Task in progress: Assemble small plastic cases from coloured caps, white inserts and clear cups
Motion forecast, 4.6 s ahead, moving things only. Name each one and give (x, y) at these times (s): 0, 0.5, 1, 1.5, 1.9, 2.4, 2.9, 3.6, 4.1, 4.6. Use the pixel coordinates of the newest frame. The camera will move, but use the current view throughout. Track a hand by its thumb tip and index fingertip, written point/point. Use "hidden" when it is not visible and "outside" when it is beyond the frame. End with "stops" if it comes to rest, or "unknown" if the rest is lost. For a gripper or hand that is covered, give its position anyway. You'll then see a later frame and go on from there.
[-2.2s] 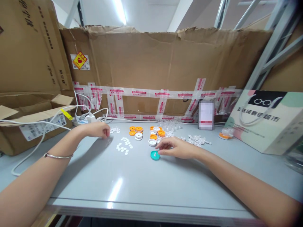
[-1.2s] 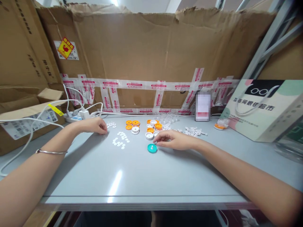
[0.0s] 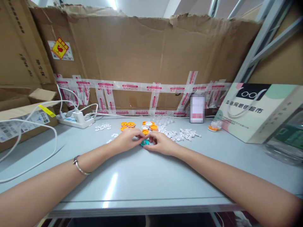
left hand: (144, 139)/(145, 141) (145, 141)/(146, 143) (139, 143)/(144, 142) (141, 144)/(147, 145) (140, 144)/(147, 142) (140, 144)/(146, 143) (138, 145)/(145, 144) (139, 147)/(147, 144) stops

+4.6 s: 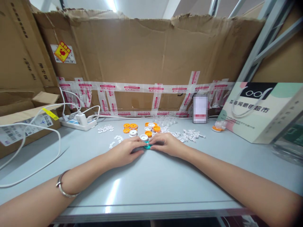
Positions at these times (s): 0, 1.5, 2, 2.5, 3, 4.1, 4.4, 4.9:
small white plastic gear: hidden hidden (116, 137) (144, 144) (145, 145) stops
left hand: (143, 151)/(152, 147) (116, 138)/(115, 137) (115, 137)/(115, 139) (143, 145)/(143, 146) (143, 146)/(144, 147) (142, 147)/(146, 150) (141, 148)/(146, 151) (137, 138)/(141, 140)
right hand: (151, 148)/(149, 147) (153, 145)/(150, 146) (151, 151)/(147, 141) (149, 150)/(146, 142) (149, 152)/(146, 145) stops

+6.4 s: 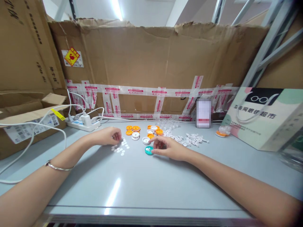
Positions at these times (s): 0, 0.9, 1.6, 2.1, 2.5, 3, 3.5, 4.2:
small white plastic gear: (120, 140) (148, 139) (153, 149) (152, 150) stops
left hand: (117, 142)/(120, 141) (146, 138)/(145, 138) (150, 156)/(152, 147) (150, 154)/(151, 149) (150, 154)/(151, 149) (150, 157)/(149, 147) (149, 156)/(148, 149) (144, 146)/(144, 146)
right hand: (152, 152)/(149, 145) (151, 142)/(149, 140) (155, 150)/(154, 152) (154, 151)/(153, 154) (155, 151)/(152, 152) (156, 149)/(154, 149) (159, 149)/(151, 150) (160, 135)/(158, 138)

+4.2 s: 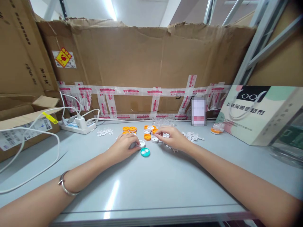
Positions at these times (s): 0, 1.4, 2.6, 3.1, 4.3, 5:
white round insert: (142, 144) (143, 146) (146, 150) stops
left hand: (141, 147)/(141, 147) (142, 147)/(140, 148) (142, 151)/(144, 155) (139, 150)/(145, 156) (140, 154)/(143, 156) (143, 157)/(144, 154)
right hand: (156, 135)/(155, 138) (143, 159)/(148, 149) (143, 161)/(149, 151) (145, 163)/(148, 151) (147, 157)/(147, 152) (148, 155)/(146, 151)

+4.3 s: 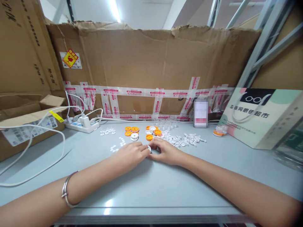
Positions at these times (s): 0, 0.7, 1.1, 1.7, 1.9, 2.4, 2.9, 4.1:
teal round cap: (148, 153) (148, 152) (145, 144) (147, 143) (147, 144) (146, 146) (145, 141) (150, 145)
white round insert: (148, 149) (148, 149) (147, 141) (148, 141) (148, 142) (148, 143) (145, 138) (149, 141)
left hand: (142, 154)/(144, 156) (145, 157)/(146, 154) (145, 146)/(149, 143) (145, 145)/(152, 139) (144, 146)/(152, 140) (145, 148)/(151, 141) (144, 143)/(149, 136) (145, 145)/(151, 143)
right hand: (149, 157)/(149, 152) (150, 155)/(148, 151) (147, 147)/(147, 143) (145, 146)/(143, 142) (145, 146)/(141, 143) (145, 149)/(139, 147) (148, 142)/(142, 141) (153, 143)/(152, 140)

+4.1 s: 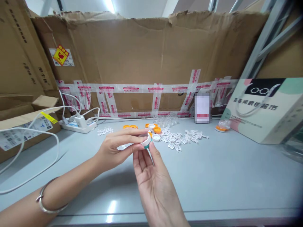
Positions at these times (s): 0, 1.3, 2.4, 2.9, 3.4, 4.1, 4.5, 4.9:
teal round cap: (147, 145) (142, 151) (143, 152) (142, 154) stops
white round insert: (146, 141) (140, 147) (143, 150) stops
small white plastic pin: hidden hidden hidden hidden hidden (156, 123) (139, 133) (137, 130)
left hand: (141, 146)/(148, 143) (136, 149)/(151, 145) (144, 157)/(149, 146) (142, 157)/(147, 149) (143, 157)/(148, 148) (143, 140)/(147, 137) (139, 136)/(143, 141) (138, 136)/(138, 139)
right hand: (150, 143)/(150, 139) (147, 147)/(146, 144) (148, 150)/(146, 147) (177, 140)/(175, 135) (188, 133)/(184, 131) (159, 123)/(159, 125) (147, 126)/(140, 131) (158, 125)/(157, 124)

